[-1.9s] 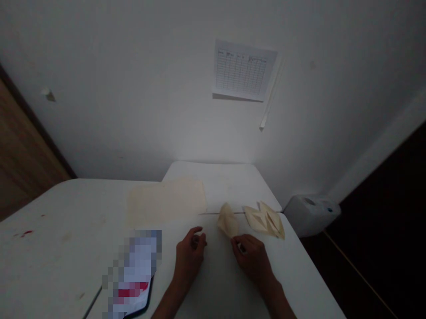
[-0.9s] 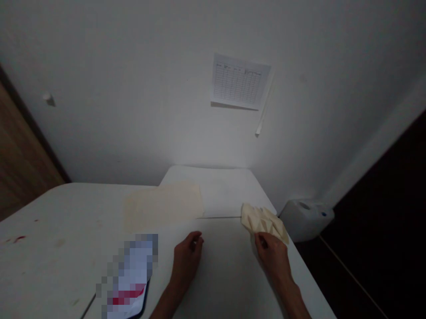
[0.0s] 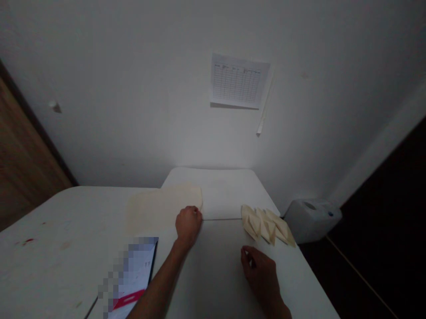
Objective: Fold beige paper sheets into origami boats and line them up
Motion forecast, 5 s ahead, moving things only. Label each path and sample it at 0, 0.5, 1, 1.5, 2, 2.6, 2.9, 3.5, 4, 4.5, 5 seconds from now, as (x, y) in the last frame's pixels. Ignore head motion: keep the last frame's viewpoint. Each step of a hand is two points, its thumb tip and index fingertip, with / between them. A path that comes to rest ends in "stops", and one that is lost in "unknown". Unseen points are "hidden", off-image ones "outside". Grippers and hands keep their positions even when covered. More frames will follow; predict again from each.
beige paper sheet: (178, 202) (178, 199) (201, 220) (222, 235) (221, 273) (216, 285) (217, 289) (219, 290) (219, 290) (218, 291) (220, 286)
left hand: (198, 212)/(199, 212) (191, 196)/(192, 199) (226, 213)/(225, 216) (182, 212)/(188, 214) (188, 277)/(191, 260) (194, 294)/(208, 270) (201, 295)/(210, 266) (202, 294)/(200, 259) (231, 287)/(236, 260) (202, 279)/(202, 251) (207, 259)/(213, 244)
right hand: (244, 252)/(242, 251) (240, 255)/(236, 256) (218, 239)/(221, 235) (252, 250)/(241, 238) (224, 306)/(217, 293) (219, 288)/(210, 277) (211, 294)/(209, 264) (236, 284)/(240, 255) unknown

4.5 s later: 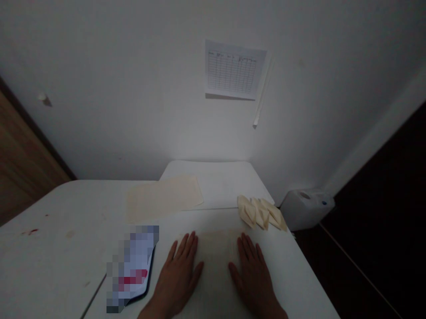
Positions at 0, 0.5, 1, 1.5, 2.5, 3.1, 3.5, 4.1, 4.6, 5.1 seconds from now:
beige paper sheet: (214, 270) (216, 266) (218, 251) (215, 252) (220, 265) (220, 267) (221, 269) (222, 269) (222, 265) (231, 242)
left hand: (200, 262)/(200, 238) (205, 244)/(210, 232) (196, 233)/(195, 235) (201, 262)/(190, 283) (217, 263)/(222, 242) (200, 264)/(201, 241) (218, 274)/(225, 251) (218, 277)/(222, 251) (216, 276)/(218, 250) (197, 229)/(192, 224)
right hand: (232, 264)/(237, 239) (232, 265)/(234, 237) (246, 255)/(252, 240) (239, 264)/(235, 258) (227, 261)/(225, 240) (249, 258)/(249, 240) (249, 259)/(250, 243) (249, 251)/(255, 234) (250, 257)/(248, 247) (263, 243)/(259, 241)

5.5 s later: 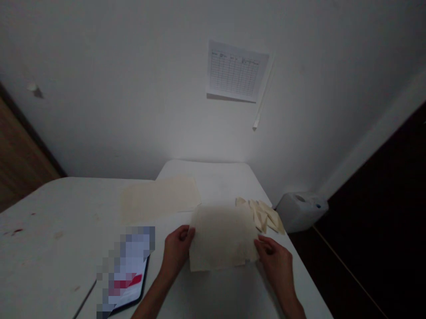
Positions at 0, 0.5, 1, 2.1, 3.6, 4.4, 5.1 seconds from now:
beige paper sheet: (223, 237) (208, 240) (213, 238) (213, 247) (219, 268) stops
left hand: (198, 228)/(197, 231) (195, 229)/(196, 233) (200, 231)/(193, 242) (197, 231)/(193, 229) (205, 236)/(203, 236) stops
right hand: (255, 240)/(257, 238) (229, 250)/(222, 247) (204, 262)/(197, 259) (239, 256)/(231, 242) (222, 240)/(225, 228) stops

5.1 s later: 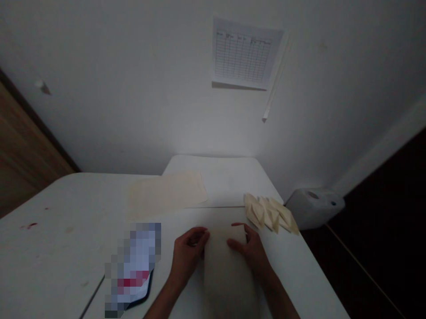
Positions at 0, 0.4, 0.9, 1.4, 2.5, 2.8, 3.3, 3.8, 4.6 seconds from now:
beige paper sheet: (228, 270) (228, 271) (227, 271) (227, 271) (217, 270) (217, 270) (217, 270) (215, 266) (215, 265)
left hand: (210, 232)/(209, 233) (210, 233)/(209, 233) (210, 233)/(208, 237) (209, 234)/(207, 238) (199, 233)/(201, 236) (199, 233)/(201, 236) (199, 233)/(201, 235) (198, 229)/(199, 231) (198, 228)/(199, 230)
right hand: (229, 242)/(233, 227) (229, 241)/(233, 227) (232, 235)/(232, 229) (240, 227)/(240, 239) (237, 237)/(227, 236) (238, 237)/(230, 235) (238, 254)/(232, 235) (233, 264)/(229, 241) (237, 287)/(230, 245)

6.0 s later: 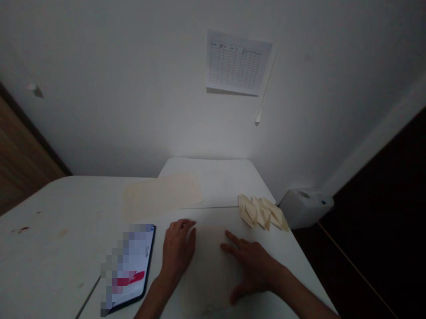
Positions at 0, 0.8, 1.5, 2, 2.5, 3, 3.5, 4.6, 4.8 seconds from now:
beige paper sheet: (210, 264) (212, 263) (220, 257) (217, 260) stops
left hand: (194, 231)/(197, 225) (207, 274)/(209, 246) (206, 276)/(213, 277) (198, 252)/(202, 240) (197, 279)/(200, 238) (195, 295)/(200, 238) (194, 295)/(199, 238) (195, 293)/(198, 237) (195, 290)/(198, 237)
right hand: (237, 307)/(221, 247) (235, 307)/(221, 242) (230, 237)/(225, 239) (228, 241)/(224, 239) (228, 243)/(220, 239) (216, 253)/(206, 239) (217, 253)/(206, 236) (235, 255)/(230, 242) (204, 289)/(203, 257)

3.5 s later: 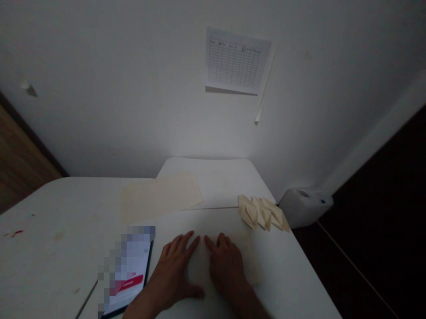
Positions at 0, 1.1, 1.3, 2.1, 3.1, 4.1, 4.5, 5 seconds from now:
left hand: (195, 297)/(200, 239) (195, 295)/(198, 238) (196, 292)/(198, 238) (194, 295)/(198, 238) (194, 292)/(198, 238) (194, 292)/(198, 237) (202, 246)/(201, 233) (202, 249)/(204, 237)
right hand: (217, 255)/(206, 237) (236, 257)/(231, 243) (204, 291)/(203, 259) (240, 268)/(242, 246) unknown

